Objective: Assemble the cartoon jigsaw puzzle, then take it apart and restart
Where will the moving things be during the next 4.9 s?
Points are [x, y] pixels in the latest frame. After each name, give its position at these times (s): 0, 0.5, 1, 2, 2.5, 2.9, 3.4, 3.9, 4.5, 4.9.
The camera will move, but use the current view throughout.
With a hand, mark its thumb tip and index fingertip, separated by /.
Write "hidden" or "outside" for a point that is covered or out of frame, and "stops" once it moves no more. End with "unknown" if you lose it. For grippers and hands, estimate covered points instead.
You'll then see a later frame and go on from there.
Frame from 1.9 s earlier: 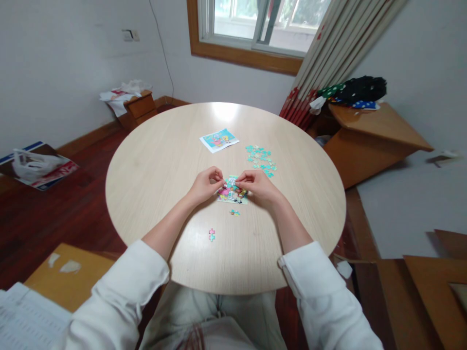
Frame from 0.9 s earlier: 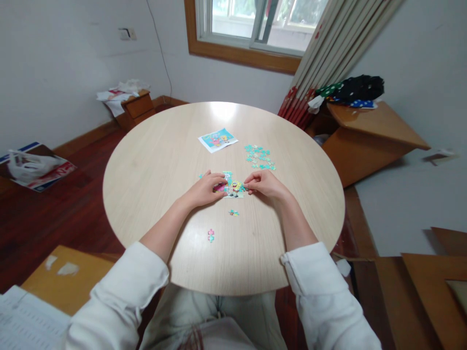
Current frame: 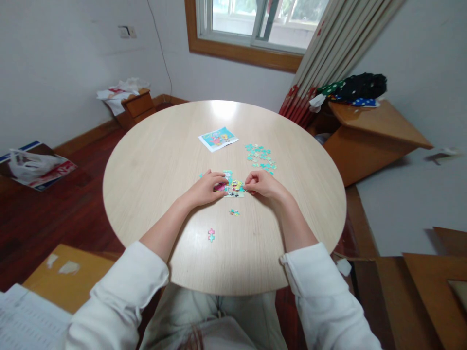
teal and yellow jigsaw piece: [234, 212] [234, 212] [233, 212] [232, 214] [240, 175] [238, 177] [234, 182] stops
left hand: [227, 193]/[229, 185] [227, 193]/[230, 184] [209, 169]/[211, 173] [209, 169]/[212, 173] [218, 177]/[217, 179] [222, 184]/[220, 185] stops
right hand: [239, 189]/[247, 186] [240, 188]/[249, 187] [233, 214]/[235, 210] [237, 215]/[234, 215] [239, 176]/[236, 176] [236, 177]/[235, 172] [234, 181]/[230, 182] [231, 185]/[227, 188] [231, 186]/[227, 186] [231, 187]/[231, 185]

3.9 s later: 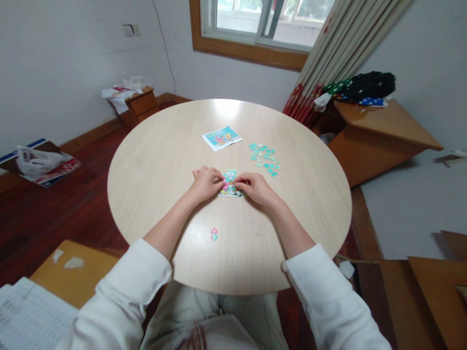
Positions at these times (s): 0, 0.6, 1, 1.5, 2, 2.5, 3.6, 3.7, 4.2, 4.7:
pink and blue jigsaw piece: [214, 233] [214, 233] [214, 233] [214, 233] [214, 234] [217, 218] [231, 177] [237, 177] [237, 177] [228, 178]
left hand: [225, 183]/[225, 184] [226, 183]/[225, 183] [226, 184]/[226, 183] [204, 163]/[202, 173] [198, 162]/[198, 170] [200, 164]/[198, 172] [202, 164]/[201, 173] [202, 164]/[201, 173] [204, 165]/[203, 173] [228, 181]/[232, 177]
right hand: [235, 185]/[231, 187] [234, 185]/[231, 185] [235, 187]/[234, 184] [239, 178]/[238, 181] [214, 242]/[210, 228] [213, 226]/[215, 225] [228, 176]/[231, 176] [233, 171]/[239, 173] [237, 170]/[243, 173] [227, 177]/[234, 177]

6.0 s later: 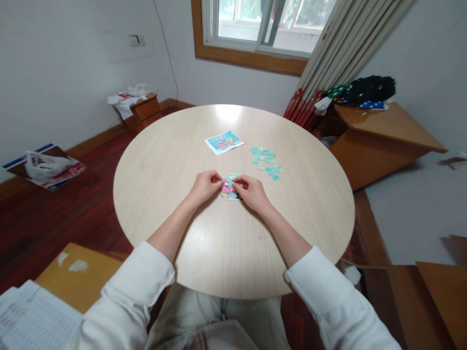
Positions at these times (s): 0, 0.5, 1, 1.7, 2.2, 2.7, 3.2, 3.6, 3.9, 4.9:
turquoise and green jigsaw piece: hidden hidden hidden [210, 179] [215, 178] [218, 176] [212, 169] [198, 170] hidden hidden
left hand: [221, 183]/[222, 184] [223, 184]/[223, 185] [222, 186]/[221, 189] [214, 181]/[212, 177] [215, 176]/[216, 176] [219, 173]/[221, 171] [212, 169]/[215, 165] [195, 165]/[199, 164] [195, 171]/[197, 171] [205, 174]/[207, 170]

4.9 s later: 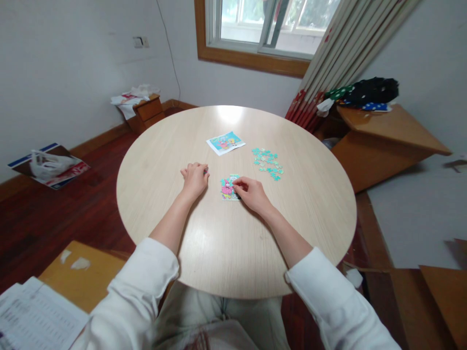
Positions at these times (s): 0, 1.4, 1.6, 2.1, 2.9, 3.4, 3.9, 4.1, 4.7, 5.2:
blue jigsaw piece with pink spot: [207, 170] [221, 182] [222, 182] [220, 181] [220, 177] [221, 174] [218, 172] [218, 172] [220, 177] [220, 183]
left hand: [207, 174]/[209, 170] [223, 185]/[223, 182] [221, 184]/[222, 184] [222, 184]/[222, 183] [221, 183]/[219, 181] [225, 177]/[224, 171] [220, 176]/[223, 171] [220, 174]/[220, 171] [222, 177]/[218, 174] [222, 185]/[220, 186]

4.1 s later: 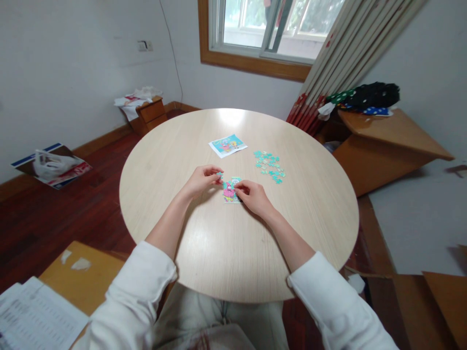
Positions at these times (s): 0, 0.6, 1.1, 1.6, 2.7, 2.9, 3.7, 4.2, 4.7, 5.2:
partly assembled cartoon jigsaw puzzle: [233, 193] [233, 193] [233, 193] [233, 193] [233, 193] [233, 193] [243, 192] [244, 195] [244, 197] [249, 211]
blue jigsaw piece with pink spot: [220, 174] [222, 180] [221, 185] [222, 187] [226, 185] hidden hidden hidden hidden hidden
left hand: [222, 176]/[223, 173] [224, 180]/[220, 176] [224, 187]/[222, 188] [223, 188]/[221, 189] [220, 182]/[228, 183] [217, 183]/[228, 185] [220, 187]/[232, 187] [221, 187]/[233, 186] [233, 193]/[233, 188] [240, 208]/[236, 202]
right hand: [236, 191]/[233, 190] [235, 191]/[233, 191] [236, 191]/[232, 190] [236, 190]/[232, 190] [286, 173]/[282, 168] [286, 175]/[280, 170] [264, 177]/[261, 174] [264, 178]/[264, 178] [264, 179]/[262, 179] [262, 179]/[259, 180]

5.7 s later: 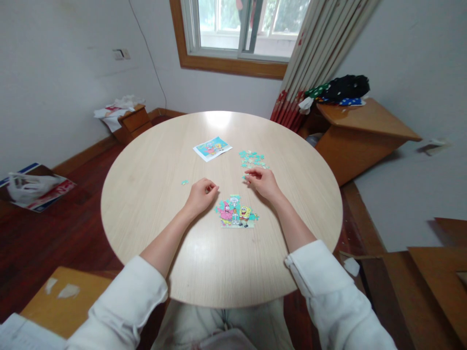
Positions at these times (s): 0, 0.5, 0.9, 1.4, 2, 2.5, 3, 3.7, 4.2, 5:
light green patterned jigsaw piece: [245, 179] [241, 182] [241, 183] [235, 187] [228, 197] [240, 182] stops
left hand: [216, 187]/[216, 192] [217, 186]/[215, 192] [217, 186]/[215, 192] [218, 186]/[216, 192] [224, 200]/[218, 199] [224, 197]/[218, 199] [223, 196]/[218, 199] [219, 190]/[214, 196] stops
right hand: [244, 176]/[244, 175] [240, 178]/[237, 176] [242, 179]/[236, 177] [237, 185]/[231, 183] [229, 194]/[223, 195] [241, 180]/[236, 180] [240, 182]/[239, 180] [253, 169]/[249, 163] [257, 170]/[255, 168] [254, 170]/[256, 170]

